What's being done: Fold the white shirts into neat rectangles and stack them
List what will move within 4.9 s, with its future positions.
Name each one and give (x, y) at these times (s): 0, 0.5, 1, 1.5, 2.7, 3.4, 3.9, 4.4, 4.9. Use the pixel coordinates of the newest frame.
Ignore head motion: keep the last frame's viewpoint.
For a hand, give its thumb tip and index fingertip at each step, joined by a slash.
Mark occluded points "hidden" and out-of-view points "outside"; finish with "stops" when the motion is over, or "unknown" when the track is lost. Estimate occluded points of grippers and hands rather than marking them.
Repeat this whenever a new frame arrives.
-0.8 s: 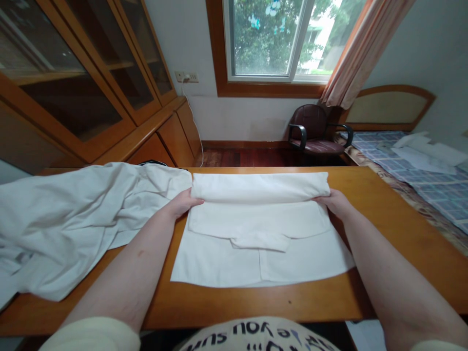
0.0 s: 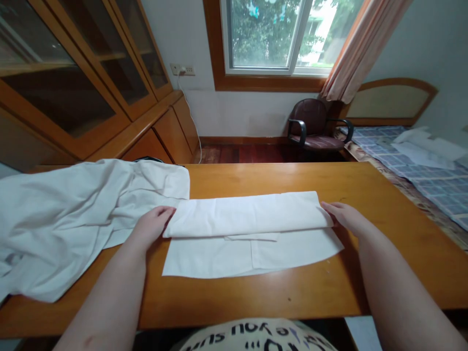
white shirt: (251, 230) (255, 227) (255, 230) (256, 234) (255, 237) (258, 240) (258, 234) (258, 234) (258, 224)
left hand: (177, 210)/(175, 210) (191, 215)/(191, 213) (188, 216)/(189, 218) (185, 231)/(191, 222) (185, 226)/(190, 228) (188, 226)/(188, 229) (189, 211)/(186, 213) (221, 209)/(215, 196) (247, 217)/(238, 200)
right hand: (319, 204)/(325, 212) (323, 206)/(319, 204) (320, 211)/(318, 213) (328, 222)/(325, 223) (328, 228)/(325, 231) (323, 216)/(324, 221) (323, 203)/(325, 210) (287, 208)/(292, 195) (258, 225)/(265, 206)

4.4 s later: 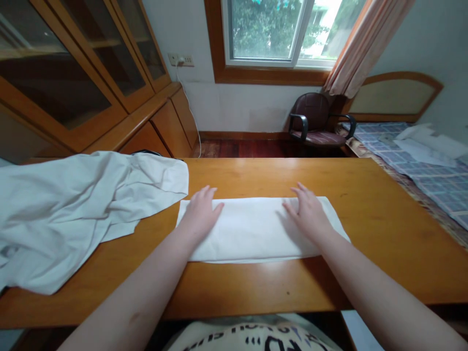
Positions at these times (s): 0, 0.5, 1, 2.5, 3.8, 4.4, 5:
white shirt: (257, 229) (258, 219) (259, 194) stops
left hand: (220, 204)/(214, 191) (246, 213)/(238, 195) (246, 192)/(240, 179) (195, 202)/(188, 209) (234, 199)/(229, 184) (235, 193)/(229, 184) (257, 191)/(250, 179)
right hand: (287, 204)/(292, 190) (258, 221)/(264, 201) (255, 191)/(260, 177) unknown

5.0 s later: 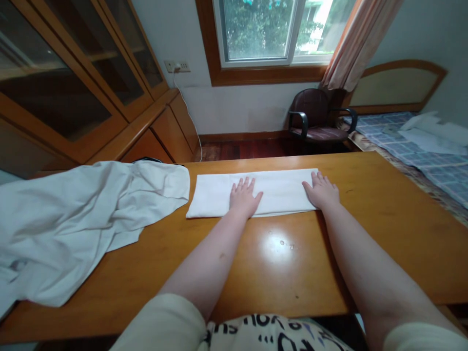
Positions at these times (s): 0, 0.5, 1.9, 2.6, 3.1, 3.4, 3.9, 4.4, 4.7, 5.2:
white shirt: (260, 193) (261, 192) (261, 193) (257, 191) (259, 190) (261, 189) (258, 190) (274, 190) (260, 186) (259, 192)
left hand: (260, 192)/(252, 180) (219, 191)/(212, 179) (204, 190)/(204, 193) (197, 186)/(202, 184) (212, 180)/(222, 181) (204, 185)/(215, 182) unknown
right hand: (305, 181)/(314, 173) (305, 181)/(315, 173) (232, 217)/(246, 190) (230, 222)/(244, 194) unknown

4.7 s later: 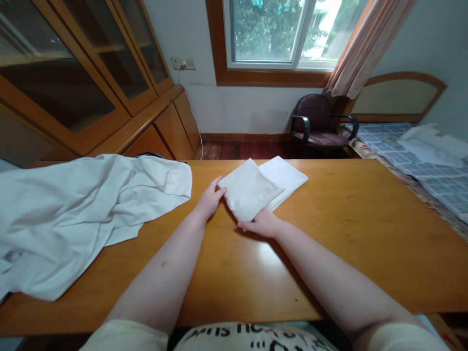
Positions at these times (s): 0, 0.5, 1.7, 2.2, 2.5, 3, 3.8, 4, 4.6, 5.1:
white shirt: (262, 187) (261, 193) (258, 201) stops
left hand: (226, 188)/(223, 177) (235, 192)/(233, 182) (257, 218)/(263, 202) (258, 219)/(253, 196) (251, 207)/(252, 194) (249, 206)/(249, 192) (253, 246)/(242, 210) (255, 246)/(243, 210) (241, 211)/(242, 208) (228, 213)/(235, 202)
right hand: (239, 225)/(237, 201) (278, 185)/(277, 183) (276, 188)/(273, 192) (275, 191)/(275, 191) (273, 193)/(266, 186) (257, 208)/(263, 191) (261, 211)/(265, 192) (247, 227)/(251, 201) (265, 213)/(265, 198) (287, 204)/(274, 201)

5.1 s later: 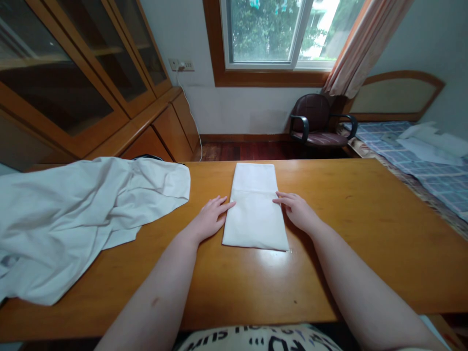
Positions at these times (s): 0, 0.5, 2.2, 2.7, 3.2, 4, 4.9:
white shirt: (255, 205) (258, 206) (254, 201) (257, 194) (255, 198) (256, 213) (257, 224)
left hand: (226, 215)/(234, 203) (235, 222)/(244, 209) (230, 203)/(232, 204) (232, 202)/(229, 210) (229, 203)/(229, 198) stops
right hand: (286, 205)/(273, 202) (283, 204)/(274, 202) (273, 209)/(271, 208) (273, 202)/(270, 204) (272, 200)/(280, 215) (276, 203)/(278, 211) (271, 207)/(274, 212)

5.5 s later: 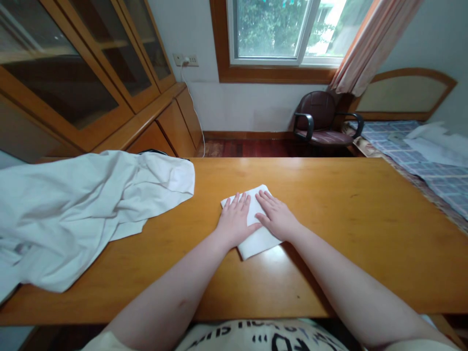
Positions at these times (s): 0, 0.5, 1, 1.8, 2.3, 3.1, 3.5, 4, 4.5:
white shirt: (255, 221) (254, 222) (256, 220) (259, 221) (260, 221) (254, 221) (256, 224) (257, 227) (262, 230)
left hand: (260, 223)/(251, 197) (260, 224)/(248, 198) (265, 232)/(256, 208) (236, 203)/(231, 194) (233, 199)/(236, 196) (260, 220)/(249, 195) (255, 227)/(254, 199) (254, 223)/(257, 201) (256, 223)/(256, 200)
right hand: (257, 214)/(255, 197) (255, 207)/(255, 192) (261, 201)/(258, 188) (272, 196)/(272, 201) (269, 197)/(273, 202) (254, 208)/(256, 192) (277, 189)/(273, 191) (278, 193)/(278, 199) (277, 190)/(284, 201)

